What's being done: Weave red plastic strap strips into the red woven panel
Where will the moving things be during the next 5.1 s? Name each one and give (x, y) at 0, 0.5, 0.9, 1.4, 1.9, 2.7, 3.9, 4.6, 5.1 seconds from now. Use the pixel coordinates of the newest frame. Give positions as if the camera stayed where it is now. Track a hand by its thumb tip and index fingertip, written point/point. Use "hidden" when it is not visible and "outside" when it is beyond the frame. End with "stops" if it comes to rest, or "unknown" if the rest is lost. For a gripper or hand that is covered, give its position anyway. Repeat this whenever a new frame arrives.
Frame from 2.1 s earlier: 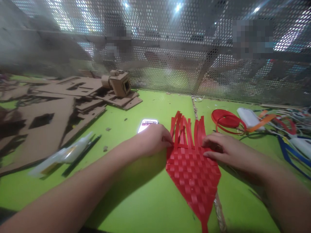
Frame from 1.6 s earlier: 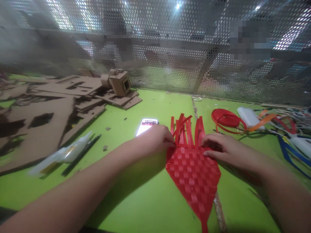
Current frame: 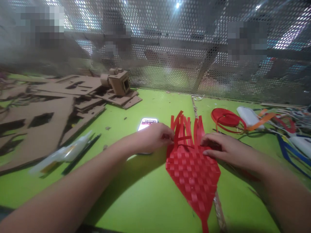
left hand: (173, 143)/(175, 145) (176, 145)/(175, 145) (177, 145)/(172, 142) (175, 146)/(170, 143) (177, 144)/(175, 144) (173, 142)/(176, 144) (171, 141)/(174, 143) (173, 137)/(178, 139) (173, 139)/(180, 143)
right hand: (204, 153)/(201, 148) (204, 153)/(201, 148) (205, 153)/(200, 148) (205, 153)/(200, 147) (205, 152)/(195, 143) (191, 146)/(191, 137) (190, 144)/(188, 146) (190, 141)/(186, 141) (190, 143)/(186, 143)

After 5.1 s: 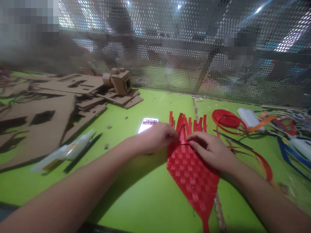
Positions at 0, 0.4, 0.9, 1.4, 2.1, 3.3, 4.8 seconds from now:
left hand: (174, 139)/(181, 143) (178, 143)/(181, 146) (178, 137)/(182, 140) (179, 143)/(181, 144) (182, 143)/(180, 143) (180, 140)/(177, 143) (178, 143)/(180, 143)
right hand: (191, 143)/(187, 143) (190, 145)/(184, 143) (190, 143)/(185, 141) (189, 146)/(183, 137) (195, 139)/(191, 131) (193, 147)/(193, 145) (196, 144)/(197, 148)

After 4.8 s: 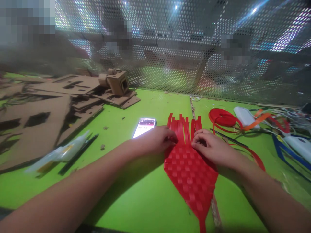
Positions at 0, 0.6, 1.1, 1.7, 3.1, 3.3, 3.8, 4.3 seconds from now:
long red plastic strap strip: (185, 146) (190, 146) (187, 140) (185, 132) (183, 147) (184, 147) (184, 147) (181, 147)
left hand: (174, 142)/(177, 143) (176, 149)/(188, 146) (176, 149)/(189, 147) (170, 148)/(168, 147) (174, 147)/(171, 149) (171, 146)/(169, 147) (170, 148)/(169, 146) (172, 146)/(166, 147)
right hand: (193, 143)/(194, 147) (193, 141)/(195, 138) (193, 145)/(189, 145) (193, 146)/(194, 148) (193, 147)/(190, 146) (193, 147)/(188, 145) (197, 137)/(196, 134) (192, 146)/(186, 146)

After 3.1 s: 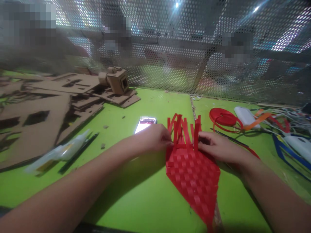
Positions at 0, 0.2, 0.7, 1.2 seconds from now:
right hand: (193, 147)/(190, 145) (194, 147)/(188, 144) (197, 136)/(197, 134) (193, 146)/(186, 145)

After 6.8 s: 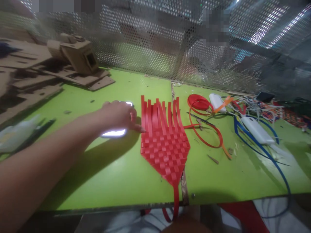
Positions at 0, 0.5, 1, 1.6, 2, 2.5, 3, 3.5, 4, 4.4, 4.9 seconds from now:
left hand: (147, 125)/(133, 125) (143, 128)/(134, 127) (136, 134)/(135, 137) (134, 145)/(136, 144) (131, 111)/(117, 103) (135, 114)/(117, 108) (135, 114)/(121, 112) (146, 126)/(142, 123) (149, 151)/(145, 136) stops

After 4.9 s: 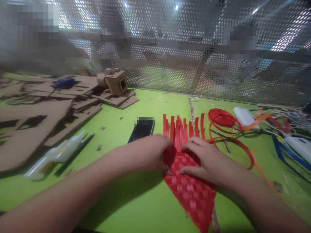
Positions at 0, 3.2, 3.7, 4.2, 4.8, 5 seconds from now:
long red plastic strap strip: (187, 152) (189, 153) (185, 151) (185, 153) (195, 149) (193, 149)
left hand: (172, 175)/(168, 157) (176, 173)/(168, 158) (172, 165)/(168, 153) (172, 162)/(167, 154) (199, 192)/(194, 158) (198, 188)/(192, 155)

